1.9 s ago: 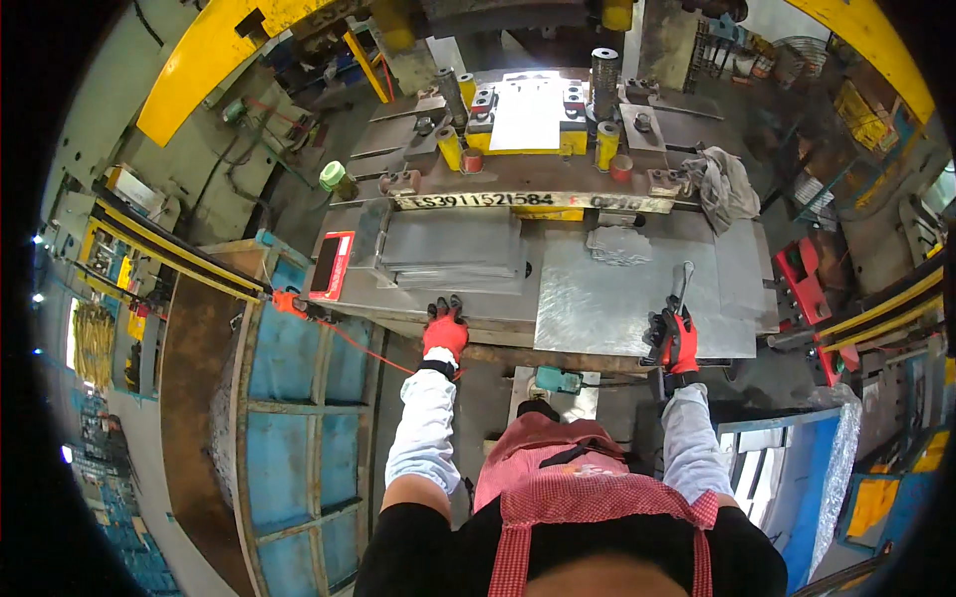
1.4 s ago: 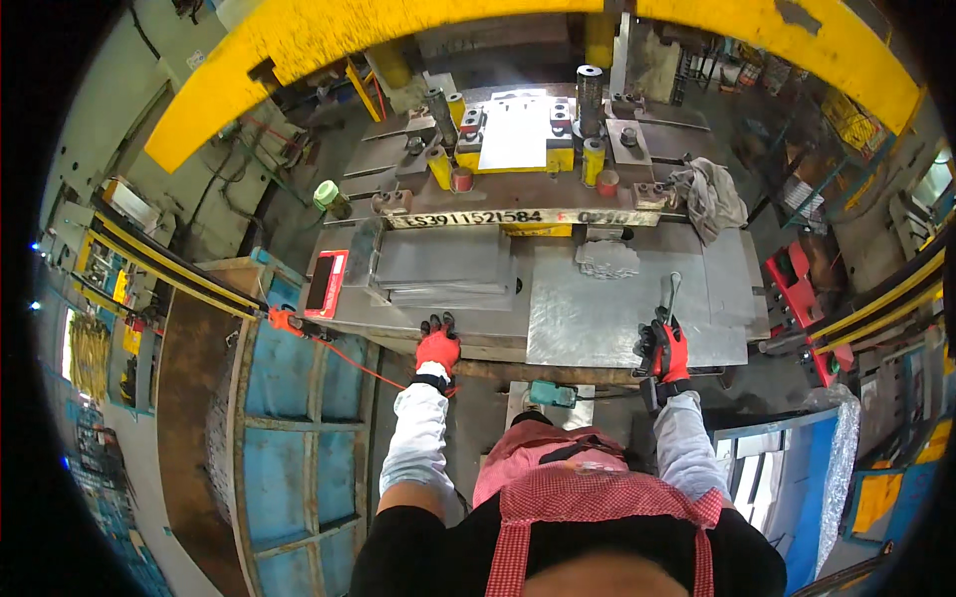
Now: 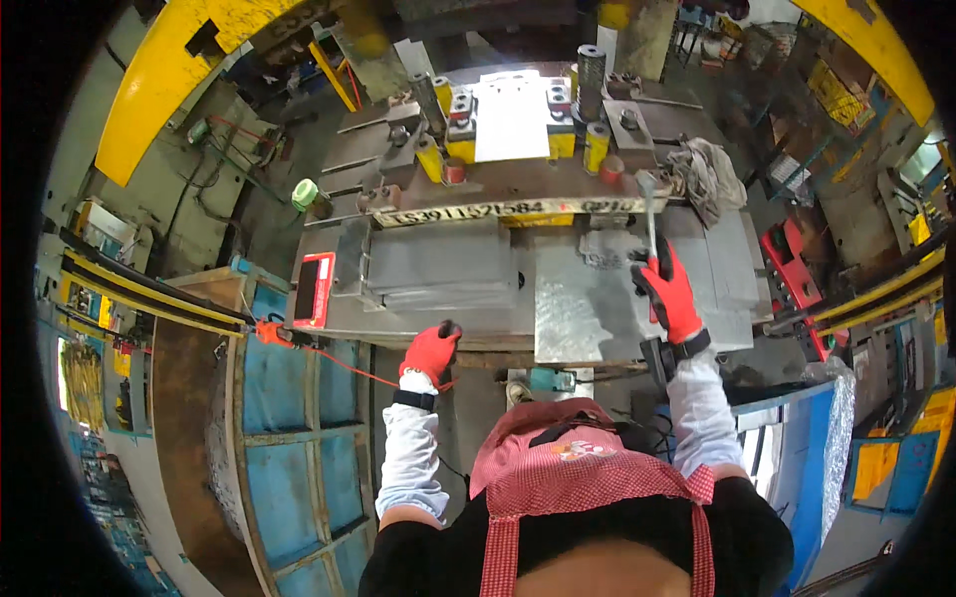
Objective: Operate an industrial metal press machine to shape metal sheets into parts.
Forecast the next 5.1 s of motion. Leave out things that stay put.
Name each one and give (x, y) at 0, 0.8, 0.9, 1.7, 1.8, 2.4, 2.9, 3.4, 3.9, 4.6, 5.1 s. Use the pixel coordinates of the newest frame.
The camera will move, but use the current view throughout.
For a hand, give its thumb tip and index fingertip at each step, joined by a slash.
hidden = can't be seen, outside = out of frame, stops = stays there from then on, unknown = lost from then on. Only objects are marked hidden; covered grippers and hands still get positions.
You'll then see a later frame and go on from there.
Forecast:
metal magnetic pickup wand: (651, 236) (653, 270) (651, 279) (561, 278) (570, 243) (564, 137) (678, 291) (680, 290) (679, 292) stops
rectangular metal sheet: (511, 119) (508, 120) (510, 111) (502, 273) (520, 241) (511, 132) (509, 132) (514, 131) (511, 132) (513, 124) (513, 133)
left hand: (460, 330)/(453, 322) (504, 156)/(512, 153) (516, 165)/(519, 160) (452, 181)/(472, 188) (429, 161)/(470, 170) (497, 179)/(530, 179) (489, 175)/(521, 174) stops
right hand: (640, 269)/(650, 236) (646, 297)/(647, 272) (649, 308)/(650, 285) (594, 324)/(581, 271) (596, 294)/(586, 254) (563, 161)/(561, 154) (664, 315)/(662, 300) (667, 314)/(669, 296) (668, 312)/(669, 298) (667, 311)/(667, 295) (659, 316)/(662, 292)

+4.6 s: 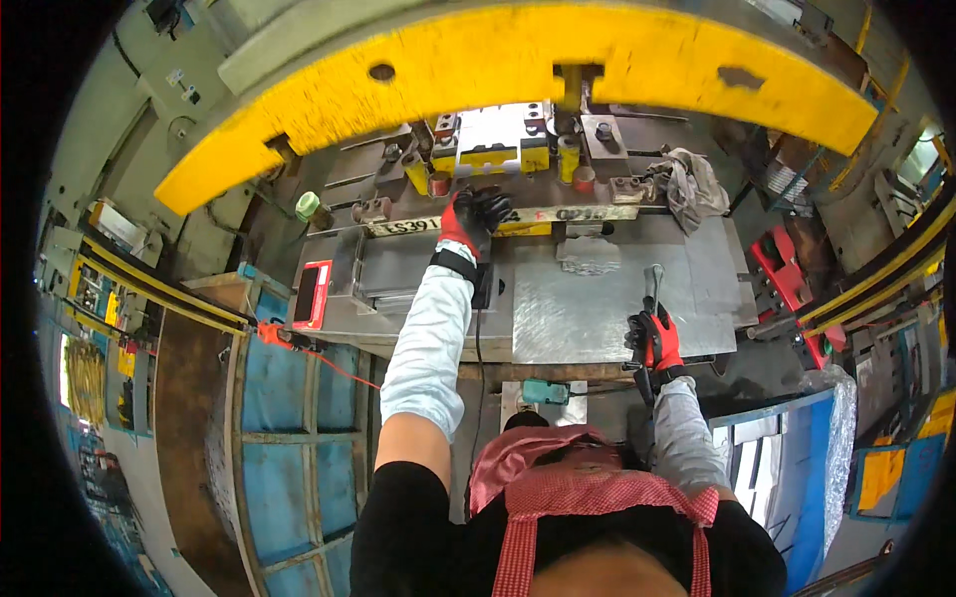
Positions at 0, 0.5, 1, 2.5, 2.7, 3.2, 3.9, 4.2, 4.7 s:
metal magnetic pickup wand: (656, 297) (647, 296) (512, 133) (511, 254) (507, 249) (540, 302) (528, 218) (531, 210) (648, 292)
rectangular metal sheet: hidden hidden hidden (412, 264) (412, 264) (440, 232) (488, 149) stops
left hand: (466, 188)/(492, 186) (466, 189)/(494, 191) (487, 204)/(499, 197) (420, 356)/(440, 350) (450, 323)/(472, 317) (443, 277)/(448, 263) (464, 192)/(485, 185) (466, 188)/(486, 185) (464, 184)/(479, 178)
right hand: (646, 316)/(647, 302) (634, 320)/(639, 297) (510, 139)/(506, 145) (530, 282)/(526, 265) (520, 271)/(515, 263) (558, 338)/(543, 308) (540, 244)/(536, 239) (543, 237)/(540, 237) (638, 312)/(637, 299)

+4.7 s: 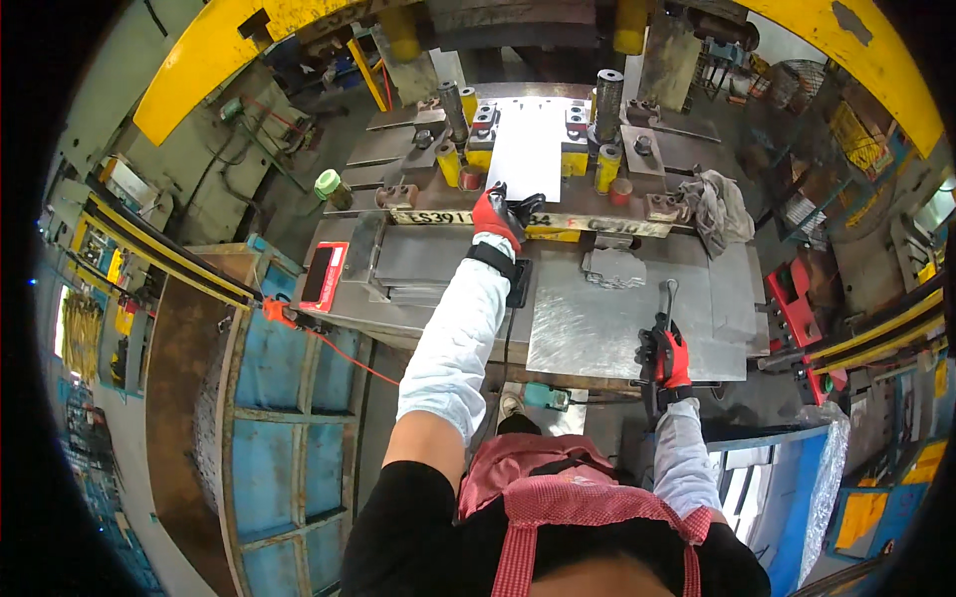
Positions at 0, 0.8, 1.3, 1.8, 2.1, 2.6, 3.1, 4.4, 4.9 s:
metal magnetic pickup wand: (668, 312) (668, 312) (670, 312) (671, 313) (667, 313) (564, 153) (633, 242) (667, 313) (666, 313)
small stamped metal part: hidden hidden hidden hidden hidden hidden (607, 196) (614, 266) (614, 266)
left hand: (498, 180)/(513, 176) (500, 182)/(508, 171) (507, 182)/(519, 179) (498, 180)/(511, 174) (497, 180)/(507, 173) (499, 187)/(519, 187) (501, 197)/(523, 198) (455, 350)/(451, 324) (454, 342)/(451, 318)
right hand: (656, 330)/(656, 318) (657, 330)/(657, 318) (659, 331)/(660, 317) (659, 330)/(659, 317) (656, 332)/(657, 319) (576, 185)/(572, 175) (633, 271)/(630, 253) (655, 334)/(656, 320) (654, 333)/(655, 319)

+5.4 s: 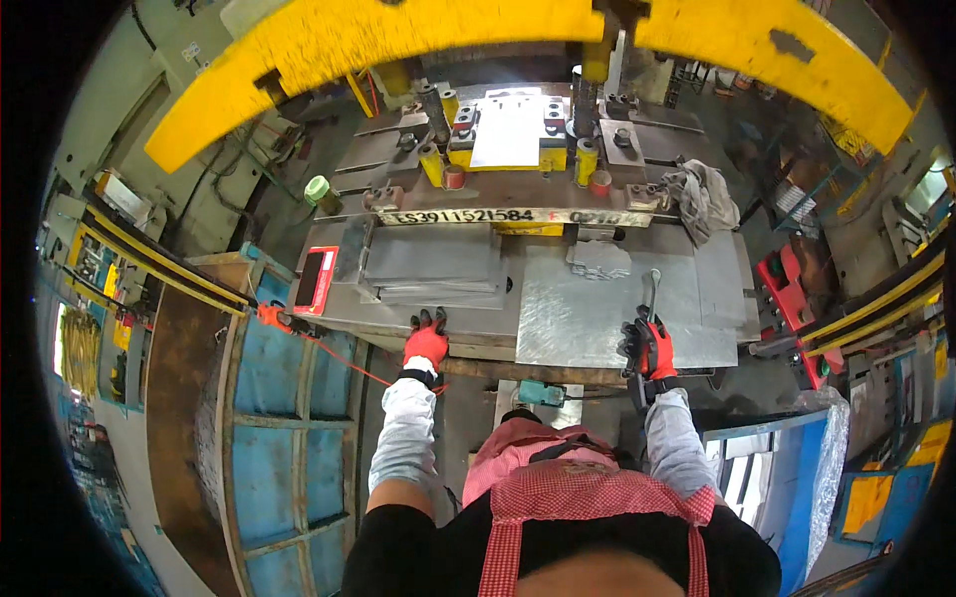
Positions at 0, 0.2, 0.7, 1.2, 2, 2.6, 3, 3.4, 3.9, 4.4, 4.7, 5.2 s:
metal magnetic pickup wand: (653, 301) (653, 302) (655, 303) (651, 287) (614, 221) (628, 264) (536, 283) (537, 146) (528, 138) (537, 153) (542, 140) (653, 298)
rectangular metal sheet: (506, 131) (506, 131) (506, 131) (506, 131) (494, 128) (469, 192) (484, 242) (492, 138) (489, 132) (498, 142) (505, 137) (498, 142)
small stamped metal part: hidden hidden hidden hidden (584, 166) (598, 257) stops
left hand: (444, 337)/(441, 318) (444, 338)/(441, 317) (447, 337)/(443, 316) (445, 336)/(438, 320) (500, 161)/(519, 159) (418, 183)/(416, 173) (471, 206)/(486, 194) (464, 207)/(499, 215) (483, 190)/(515, 188) (479, 204)/(511, 200) (485, 184)/(514, 180) (479, 187)/(507, 185)
right hand: (642, 323)/(641, 312) (641, 323)/(642, 310) (643, 323)/(644, 310) (637, 310)/(643, 290) (614, 245)/(612, 232) (624, 306)/(630, 271) (566, 328)/(558, 281) (556, 168)/(544, 159) (535, 167)/(530, 159) (547, 171)/(542, 160) (543, 161)/(543, 157) (641, 323)/(646, 305)

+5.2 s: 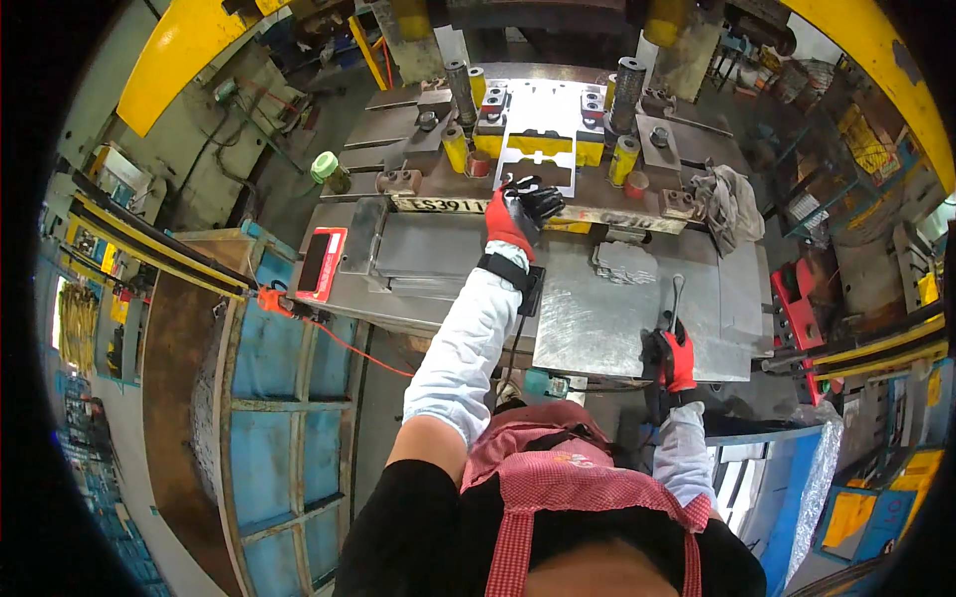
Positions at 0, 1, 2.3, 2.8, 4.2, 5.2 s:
metal magnetic pickup wand: (675, 307) (679, 309) (677, 313) (682, 294) (650, 291) (541, 272)
rectangular metal sheet: (539, 136) (536, 132) (536, 133) (546, 134) (289, 400) hidden
rectangular metal sheet: hidden hidden hidden hidden (465, 250) (446, 263)
left hand: (506, 179)/(537, 179) (501, 176)/(532, 175) (497, 175)/(527, 176) (511, 175)/(542, 180) (278, 459)/(284, 452) (436, 303)/(452, 290)
right hand: (662, 332)/(667, 313) (665, 329)/(667, 314) (663, 331)/(665, 315) (665, 323)/(670, 297) (647, 318)/(646, 301) (565, 312)/(559, 279)

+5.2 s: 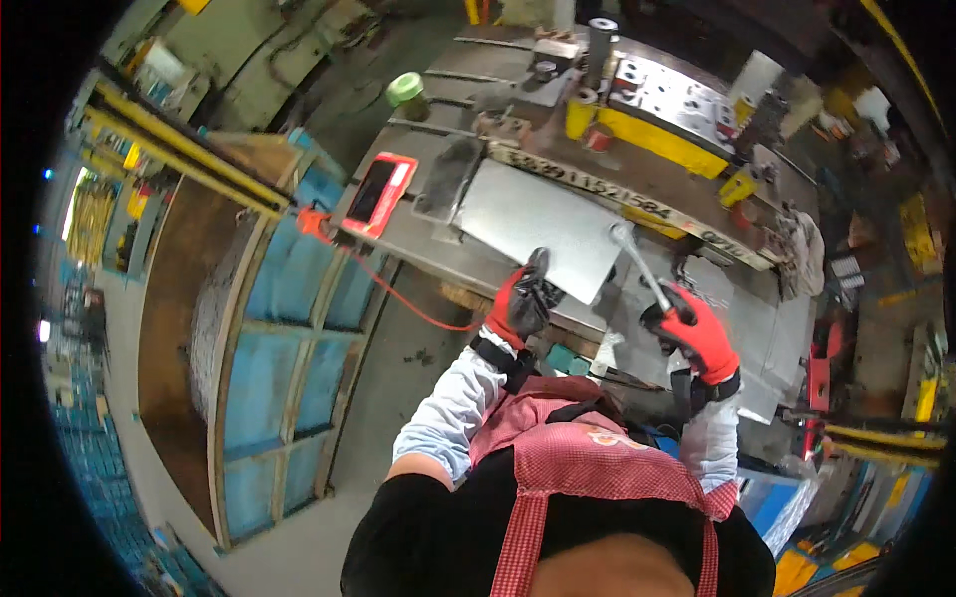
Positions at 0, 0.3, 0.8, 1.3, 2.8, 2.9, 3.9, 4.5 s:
metal magnetic pickup wand: (647, 273) (675, 335) (706, 242) (714, 240) (739, 340) (739, 340) (739, 344) (718, 134)
rectangular metal sheet: (538, 228) (593, 214) (664, 132) (672, 134) (656, 123) (656, 122) (653, 127) (670, 142)
left hand: (523, 270)/(542, 260) (579, 268)/(593, 244) (639, 132)/(630, 134) (642, 173)/(670, 196) (642, 164)/(657, 164) (642, 164)/(657, 165) (643, 160)/(658, 168) (649, 175)/(674, 199)
right hand: (661, 323)/(660, 286) (682, 387)/(679, 347) (712, 293)/(705, 267) (716, 287)/(711, 278) (722, 353)/(723, 347) (722, 353)/(723, 347) (724, 354)/(727, 342) (714, 160)/(706, 154)

